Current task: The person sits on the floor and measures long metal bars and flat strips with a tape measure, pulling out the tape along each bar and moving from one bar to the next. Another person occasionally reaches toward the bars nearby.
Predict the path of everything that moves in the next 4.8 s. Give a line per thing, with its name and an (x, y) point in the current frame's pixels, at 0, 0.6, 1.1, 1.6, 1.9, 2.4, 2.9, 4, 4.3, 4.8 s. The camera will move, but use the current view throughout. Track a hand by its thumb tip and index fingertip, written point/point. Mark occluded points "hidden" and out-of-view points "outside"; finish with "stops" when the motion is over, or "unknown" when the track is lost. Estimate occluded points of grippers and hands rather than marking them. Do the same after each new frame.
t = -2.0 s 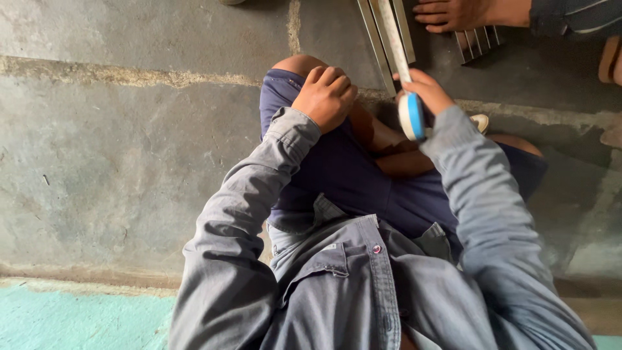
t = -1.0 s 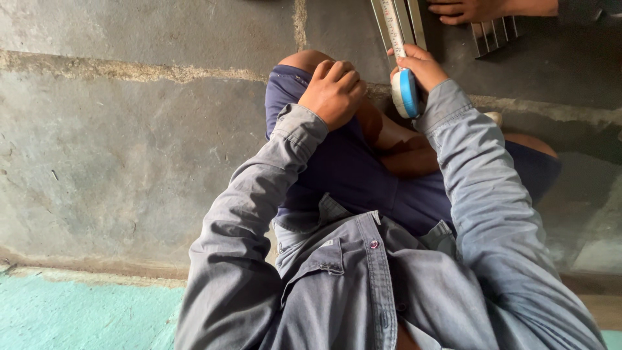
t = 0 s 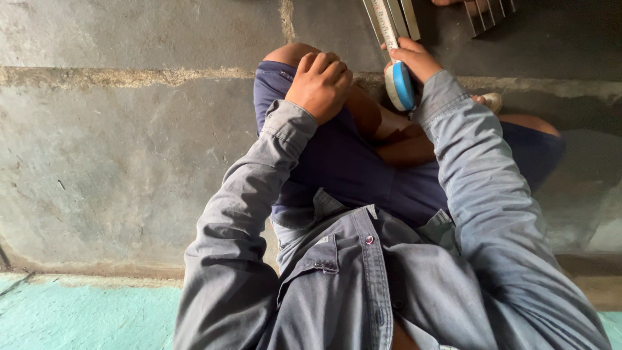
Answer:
blue and white tape measure: (399, 85) (416, 100) (412, 97) (416, 96) (416, 96) (417, 99) (414, 95) (416, 86) (425, 93) (414, 99)
left hand: (343, 88)/(349, 71) (338, 89)/(342, 77) (337, 86)/(339, 76) (339, 83)/(339, 74) (339, 83)/(341, 73) (339, 83)/(339, 75) (335, 86)/(338, 75) (333, 85)/(338, 71) stops
right hand: (386, 45)/(375, 42) (402, 74)/(389, 87) (395, 73)/(383, 92) (397, 80)/(386, 99) (399, 80)/(389, 100) (400, 82)/(391, 102) (393, 76)/(384, 96) (401, 51)/(391, 59) (412, 59)/(400, 69) (395, 62)/(388, 71)

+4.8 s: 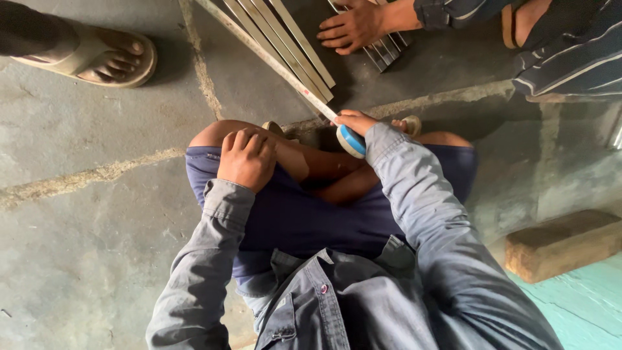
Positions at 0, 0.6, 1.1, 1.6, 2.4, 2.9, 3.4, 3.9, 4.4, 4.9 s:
blue and white tape measure: (352, 141) (361, 153) (356, 188) (394, 236) (371, 216) (374, 225) (371, 223) (373, 223) (377, 234) (380, 236)
left hand: (273, 152)/(273, 139) (277, 151)/(277, 141) (280, 167)/(283, 152) (284, 161)/(293, 150) (342, 192)/(346, 187) (345, 200)/(344, 194) (315, 180)/(323, 170) (321, 188)/(309, 172) (312, 182)/(315, 177) (325, 200)/(327, 191)
right hand: (325, 114)/(321, 121) (336, 132)/(340, 130) (330, 171)/(335, 152) (369, 225)/(368, 210) (349, 204)/(352, 178) (351, 212)/(341, 186) (349, 210)/(340, 180) (347, 211)/(339, 177) (354, 229)/(336, 195) (354, 233)/(333, 196)

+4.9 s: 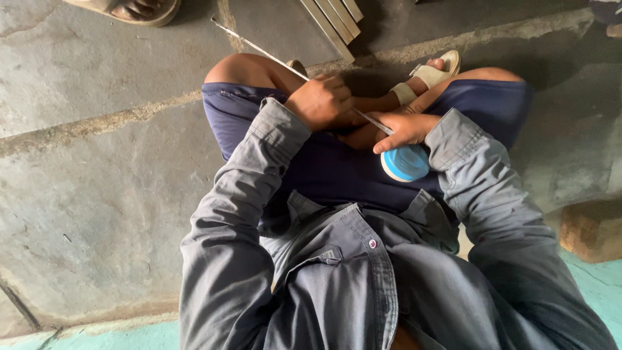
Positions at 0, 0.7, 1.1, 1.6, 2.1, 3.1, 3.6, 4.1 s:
blue and white tape measure: (405, 161) (367, 129) (342, 109) (363, 57) (360, 49) (366, 47) (484, 69) (520, 190)
long shiny metal bar: (328, 30) (328, 30) (328, 30) (328, 30) (328, 30) (328, 30) (328, 30) outside
left hand: (343, 114)/(346, 103) (311, 76)/(307, 75) (298, 46)/(289, 48) outside outside outside outside (329, 5)/outside
right hand: (374, 154)/(355, 119) (341, 102)/(340, 98) (310, 92)/(323, 75) (334, 42)/(330, 33) (336, 35)/(336, 19) (345, 22)/(348, 29) (469, 38)/(482, 50) (520, 152)/(510, 162)

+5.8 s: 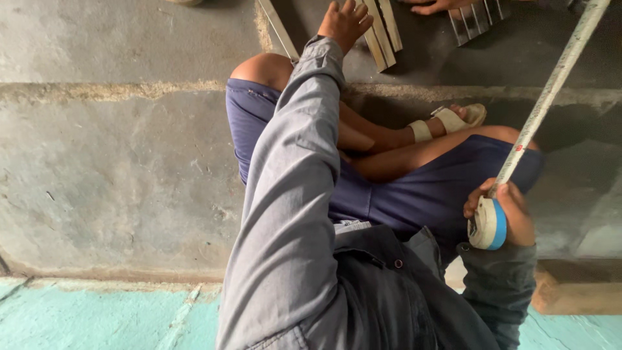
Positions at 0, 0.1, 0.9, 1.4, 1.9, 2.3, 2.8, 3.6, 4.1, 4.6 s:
blue and white tape measure: (488, 224) (489, 223) (492, 219) (463, 221) (457, 213) (460, 220) (387, 211) (385, 216) (381, 206) (387, 190)
long shiny metal bar: (374, 46) (375, 45) (363, 49) (326, 5) outside outside stops
left hand: (359, 23)/outside (358, 21)/outside (369, 54)/(375, 47) (358, 37)/(363, 31) (374, 95)/(383, 76) (391, 155)/(391, 138) (388, 100)/(389, 103) (380, 67)/(378, 77) (364, 53)/(365, 70) (337, 13)/(357, 29)
right hand: (506, 186)/(486, 188) (507, 186)/(486, 189) (502, 180)/(482, 184) (470, 181)/(452, 184) (467, 173)/(449, 176) (472, 179)/(452, 184) (388, 174)/(377, 172) (371, 173)/(362, 158) (367, 159)/(366, 140) (371, 143)/(358, 135)

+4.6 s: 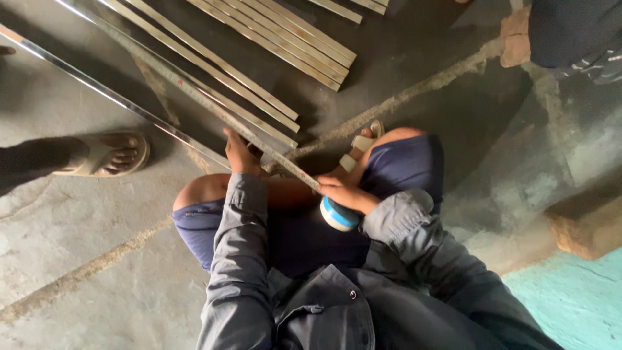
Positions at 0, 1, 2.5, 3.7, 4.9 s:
blue and white tape measure: (339, 214) (317, 146) (314, 155) (323, 158) (291, 188)
left hand: (221, 114)/(244, 115) (294, 67)/(285, 49) (290, 69)/(285, 58) (262, 101)/(276, 102) (242, 142)/(215, 129)
right hand: (303, 185)/(292, 184) (282, 121)/(280, 127) (283, 129)/(283, 136) (264, 140)/(261, 142) (246, 167)/(243, 168)

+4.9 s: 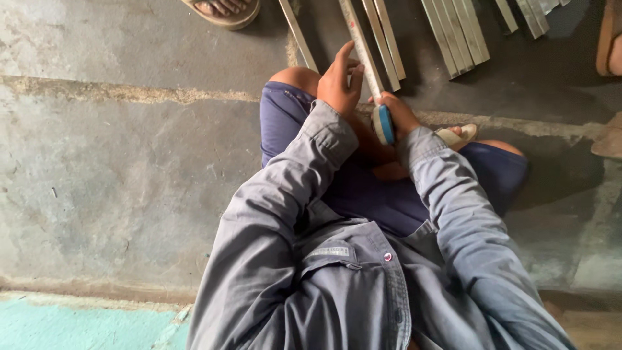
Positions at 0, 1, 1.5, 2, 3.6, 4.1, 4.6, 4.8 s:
blue and white tape measure: (383, 124) (382, 102) (378, 106) (383, 110) (386, 130) (387, 133) (394, 121) (393, 120)
left hand: (364, 59)/(353, 31) (365, 61)/(364, 39) (353, 52)/(353, 30) (361, 58)/(360, 38) unknown
right hand: (362, 81)/(352, 82) (367, 63)/(356, 65) (359, 61)/(347, 68) (369, 64)/(354, 72) (378, 105)/(382, 113) (379, 112)/(375, 123) (376, 96)/(375, 109) (374, 94)/(374, 106)

